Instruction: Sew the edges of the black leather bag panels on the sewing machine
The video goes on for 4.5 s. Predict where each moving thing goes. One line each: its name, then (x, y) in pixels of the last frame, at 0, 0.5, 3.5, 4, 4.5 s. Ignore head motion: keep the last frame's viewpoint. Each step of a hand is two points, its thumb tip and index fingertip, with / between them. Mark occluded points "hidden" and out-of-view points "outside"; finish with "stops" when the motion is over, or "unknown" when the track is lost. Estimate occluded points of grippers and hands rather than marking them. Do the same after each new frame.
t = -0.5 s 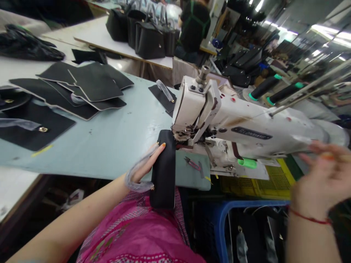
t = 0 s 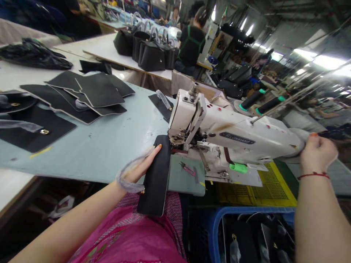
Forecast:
black leather panel with wrapped handle: (156, 175) (151, 173) (134, 181) (131, 181) (122, 187)
left hand: (153, 157)/(158, 146) (142, 163)/(148, 149) unknown
right hand: (308, 136)/(307, 140) (308, 156)/(303, 167) (158, 160)/(156, 157) (157, 160)/(155, 157) (156, 161)/(152, 159)

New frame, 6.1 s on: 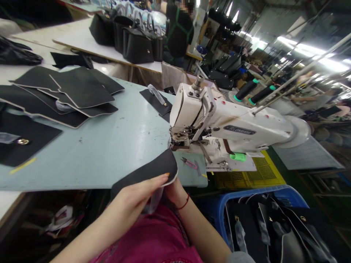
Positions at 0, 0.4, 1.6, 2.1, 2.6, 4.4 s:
black leather panel with wrapped handle: (145, 178) (119, 185) (95, 123) (111, 153) (148, 129) (137, 168)
black leather panel with wrapped handle: (41, 106) (41, 106) (89, 141) (89, 173) (93, 164) (64, 134)
left hand: (150, 191)/(163, 178) (116, 152)/(115, 142) (74, 150)/(92, 141) (56, 175)/(54, 168) (74, 169)/(78, 166) (103, 161)/(105, 152)

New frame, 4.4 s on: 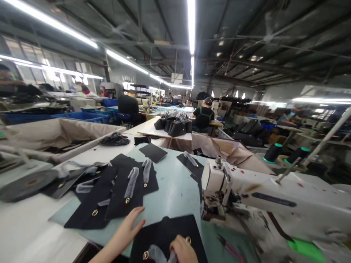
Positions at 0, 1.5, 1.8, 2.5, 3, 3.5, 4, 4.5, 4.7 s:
black leather panel with wrapped handle: (167, 240) (171, 262) (171, 261) (177, 255) (176, 251) outside outside outside outside
left hand: (143, 221)/(146, 212) outside outside outside outside/(181, 250) outside unknown
right hand: (176, 252)/(169, 249) outside outside outside outside outside (200, 258)/(193, 248) (201, 262)/(193, 256) outside

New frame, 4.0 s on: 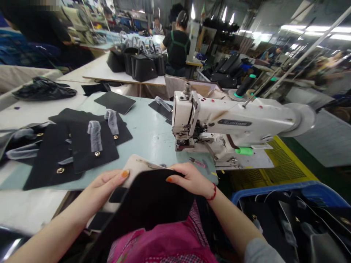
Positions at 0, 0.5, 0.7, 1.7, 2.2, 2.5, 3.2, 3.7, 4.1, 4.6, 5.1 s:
black leather panel with wrapped handle: (148, 201) (156, 188) (156, 190) (150, 189) (150, 189) (150, 189) (137, 149) (152, 173) (157, 147) (165, 139) (166, 139)
right hand: (168, 177)/(163, 172) (171, 178)/(165, 176) (172, 181)/(165, 180) (159, 174)/(152, 178) (150, 174)/(144, 176) (149, 172)/(145, 177) (175, 166)/(165, 165) (163, 187)/(159, 190) (169, 163)/(168, 169) (177, 145)/(173, 153) (177, 144)/(172, 152)

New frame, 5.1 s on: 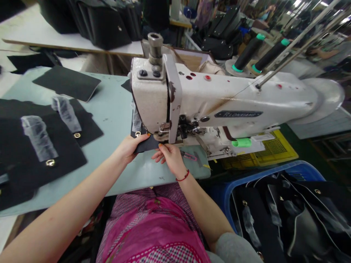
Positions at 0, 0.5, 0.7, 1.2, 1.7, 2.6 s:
black leather panel with wrapped handle: (145, 136) (144, 138) (145, 137) (144, 135) (142, 133) (126, 147)
left hand: (151, 136)/(149, 135) (151, 144)/(150, 143) (152, 143)/(150, 141) (150, 140)/(149, 139) (150, 138)/(148, 137) (154, 151)/(152, 148)

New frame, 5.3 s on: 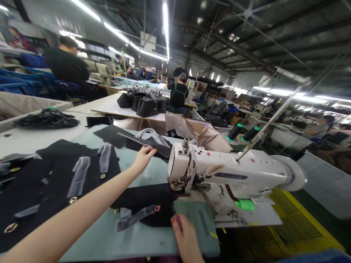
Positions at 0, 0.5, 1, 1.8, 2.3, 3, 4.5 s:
black leather panel with wrapped handle: (144, 205) (144, 205) (144, 204) (144, 199) (145, 203) (145, 200) (145, 194)
black leather panel with wrapped handle: (147, 143) (160, 145) stops
pink thread snips: (178, 219) (194, 214) stops
left hand: (158, 149)/(155, 152) (140, 257)/(155, 253) (151, 208)/(156, 199) (154, 201)/(155, 196) (154, 198)/(156, 189) (154, 197)/(156, 188) (156, 185)/(144, 190)
right hand: (175, 216)/(172, 223) (179, 209)/(175, 207) (170, 204)/(172, 217) (170, 195)/(171, 207) (171, 211)/(167, 220) (169, 211)/(166, 224) (170, 198)/(169, 212)

